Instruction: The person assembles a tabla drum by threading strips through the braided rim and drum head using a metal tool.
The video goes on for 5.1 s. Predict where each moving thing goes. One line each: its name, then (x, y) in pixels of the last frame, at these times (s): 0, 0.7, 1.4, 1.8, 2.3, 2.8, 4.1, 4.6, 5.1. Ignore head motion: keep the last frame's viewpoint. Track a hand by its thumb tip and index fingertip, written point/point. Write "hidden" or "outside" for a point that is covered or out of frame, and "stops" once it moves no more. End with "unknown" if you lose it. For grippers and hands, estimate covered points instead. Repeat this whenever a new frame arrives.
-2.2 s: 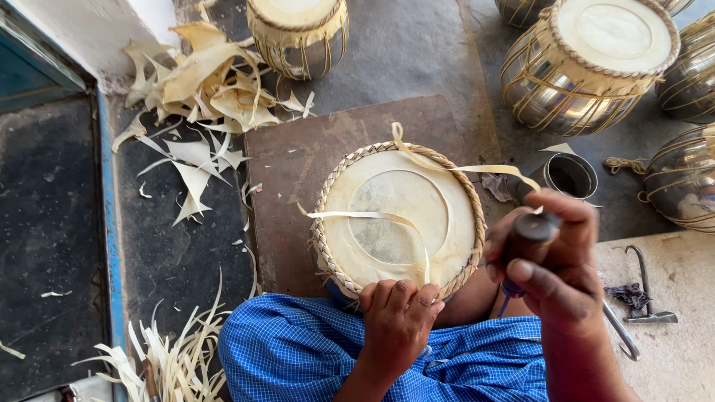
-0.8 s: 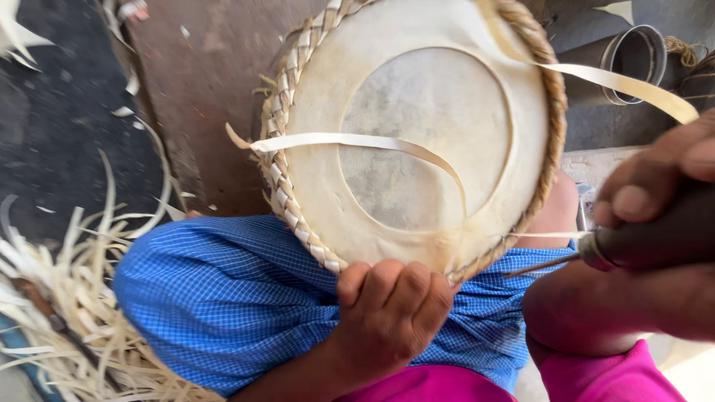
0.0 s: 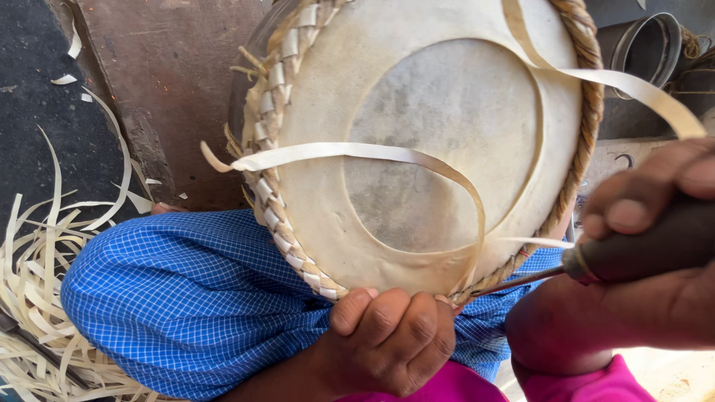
tabla drum with braided rim: (430, 143) (418, 145) (408, 138) (410, 150) (402, 163) (382, 161) (382, 129) (383, 145) (393, 169)
wooden-handled metal awl: (603, 257) (586, 267) (583, 293) (650, 326) (625, 363) (560, 290) (586, 282) (535, 306) (471, 312)
left hand: (432, 307)/(433, 303) (435, 302)/(435, 299) (450, 295)/(431, 288) (454, 299)/(436, 293) (454, 301)/(436, 289) (448, 303)/(426, 297) (429, 299)/(422, 292) (432, 296)/(441, 277) (443, 286)/(446, 279)
right hand: (580, 208)/(657, 160) outside/(704, 288) outside/(709, 288) outside outside (637, 347)/(556, 293) (627, 317)/(554, 280) (557, 335)/(535, 304) (474, 329)/(473, 283)

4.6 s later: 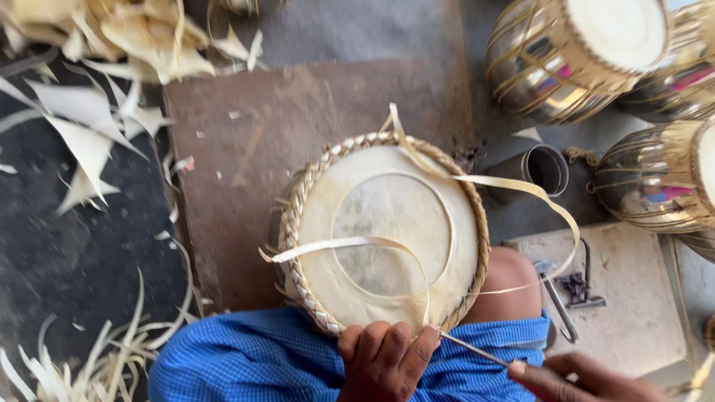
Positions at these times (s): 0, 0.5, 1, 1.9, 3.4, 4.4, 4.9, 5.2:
tabla drum with braided rim: (387, 234) (393, 248) (426, 263) (457, 299) (442, 288) (416, 272) stops
wooden-handled metal awl: (520, 369) (467, 379) (446, 371) (446, 393) outside (432, 383) (428, 383) (424, 381)
short pale rawhide strip: (363, 240) (363, 240) (363, 240) (441, 338) (431, 337) (403, 264) (406, 267) (411, 270)
left hand: (428, 345)/(432, 327) (435, 336)/(436, 328) (430, 347)/(431, 325) (447, 348)/(462, 346) outside/(481, 400) (413, 338)/(394, 345) (415, 340)/(408, 350) (425, 343)/(416, 351)
right hand: (544, 395)/(518, 365) (472, 395)/(466, 352) (464, 392)/(429, 346) (449, 355)/(436, 362) outside/(468, 397) outside/(405, 374) outside/(403, 378) outside/(400, 378)

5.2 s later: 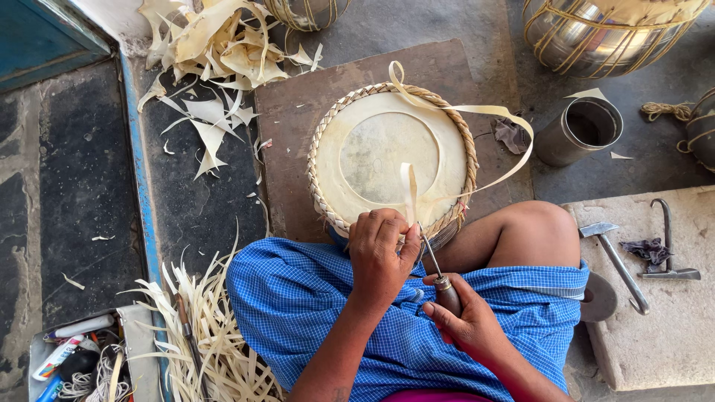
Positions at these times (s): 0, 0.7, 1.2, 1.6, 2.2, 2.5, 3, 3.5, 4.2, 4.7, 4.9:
wooden-handled metal awl: (442, 285) (444, 293) hidden hidden hidden hidden hidden (499, 333) hidden hidden hidden
short pale rawhide strip: (408, 176) (424, 178) (417, 199) (418, 245) (408, 247) (413, 259) (420, 255) (468, 278) (463, 270) stops
left hand: (417, 228)/(407, 231) (422, 229)/(412, 227) (416, 236)/(409, 233) (412, 234)/(405, 230) (404, 251)/(400, 237) (406, 255)/(398, 242) (410, 253)/(401, 240) (412, 248)/(403, 233) stops
right hand: (423, 306)/(424, 284) (436, 286)/(418, 271) (444, 324)/(441, 314) (442, 265)/(445, 283) (417, 259)/(409, 271) (420, 263)/(420, 285) (432, 263)/(430, 283) (454, 336)/(450, 326) (477, 338)/(455, 327) (475, 342)/(454, 332) (473, 344)/(457, 332)

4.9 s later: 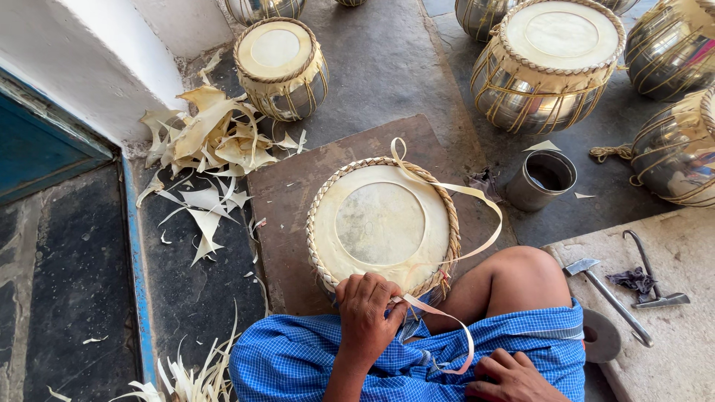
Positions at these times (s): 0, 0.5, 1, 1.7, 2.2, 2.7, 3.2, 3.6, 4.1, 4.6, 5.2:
tabla drum with braided rim: (383, 230) (381, 224) (383, 227) (388, 219) (397, 221) (384, 216) (380, 233) (375, 232) (372, 229) (382, 234) (382, 234)
wooden-handled metal awl: hidden (513, 354) (436, 247) (462, 243) (434, 232) (467, 256) (462, 259) (477, 299) (473, 329) (445, 344) (449, 347)
short pale rawhide strip: (456, 320) (461, 323) (474, 341) (474, 338) (471, 345) (467, 335) (449, 338) (456, 322) (461, 297) (440, 313) (440, 313)
long pale rawhide strip: (474, 192) (474, 192) (474, 192) (474, 192) (474, 192) (474, 192) (474, 192) (474, 192) (474, 192) (474, 192) (484, 261)
left hand: (409, 303)/(399, 293) (407, 304)/(396, 292) (407, 303)/(407, 289) (407, 297)/(407, 280) (403, 299)/(408, 286) (401, 295)/(400, 281) (413, 312)/(407, 292) (415, 306)/(408, 285) (415, 297)/(412, 279) (406, 285)/(394, 260) (438, 268)/(434, 264)
right hand: outside/(467, 392) (530, 381)/(508, 340) (500, 235)/(485, 216) (514, 222)/(500, 228) (475, 192)/(476, 199) (534, 227)/(518, 239) (493, 279)/(460, 273) (522, 320)/(485, 305) (484, 338)/(471, 314) (454, 358)/(441, 325) (447, 363)/(445, 321)

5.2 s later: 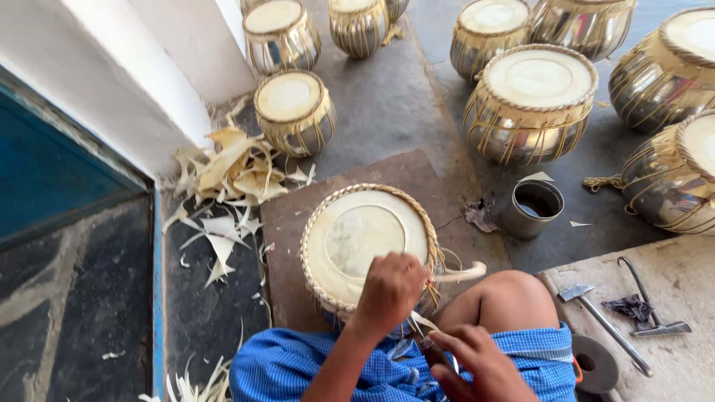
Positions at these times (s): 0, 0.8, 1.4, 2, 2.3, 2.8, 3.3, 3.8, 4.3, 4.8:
wooden-handled metal awl: (431, 351) (446, 356) (446, 356) (446, 356) (446, 356) (446, 356) (423, 347) (424, 349) (424, 352) hidden
long pale rawhide strip: (469, 272) (489, 272) (399, 257) (368, 291) (455, 279) (452, 282) (426, 264) (426, 264) (427, 265) (441, 275)
left hand: (426, 279)/(423, 275) (411, 276)/(397, 272) (426, 327)/(431, 325) (431, 325)/(434, 313) (431, 319)/(429, 313) (380, 294)/(372, 301) (386, 293)/(377, 296) (387, 292)/(379, 297) (389, 296)/(382, 299) (404, 302)/(397, 298)
right hand: (436, 372)/(434, 331) (536, 318)/(523, 318) (447, 348)/(441, 342) (437, 336)/(431, 334) (437, 332)/(427, 330) (446, 342)/(443, 326) (424, 378)/(424, 328) (423, 378)/(423, 328) (424, 382)/(424, 333) (448, 360)/(445, 332)

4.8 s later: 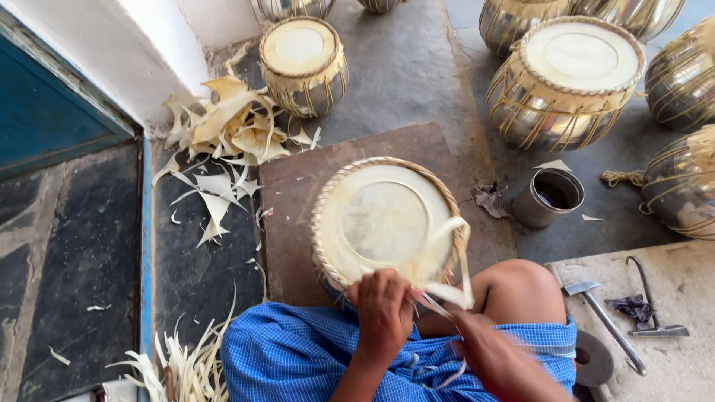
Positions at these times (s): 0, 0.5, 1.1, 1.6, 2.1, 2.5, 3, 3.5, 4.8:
short pale rawhide strip: (458, 369) (458, 369) (458, 369) (464, 361) (451, 361) (442, 361) (442, 361) (442, 361) (441, 292)
long pale rawhide strip: (463, 262) (463, 251) (501, 341) (442, 285) (455, 366) (418, 274) (478, 341) (432, 333) (462, 303)
left hand: (418, 287)/(410, 283) (417, 291)/(409, 286) (418, 284)/(410, 283) (421, 288)/(411, 289) (449, 305)/(437, 316) (421, 308)/(417, 299) (404, 310)/(399, 304) (406, 318)/(400, 305) (407, 268)/(391, 265)
right hand: (459, 349)/(457, 320) (433, 328)/(433, 327) (460, 340)/(464, 346) (425, 316)/(431, 311) (431, 323)/(426, 314) (423, 329)/(432, 338) (533, 338)/(527, 327) (438, 338)/(444, 358) (519, 323)/(512, 307)

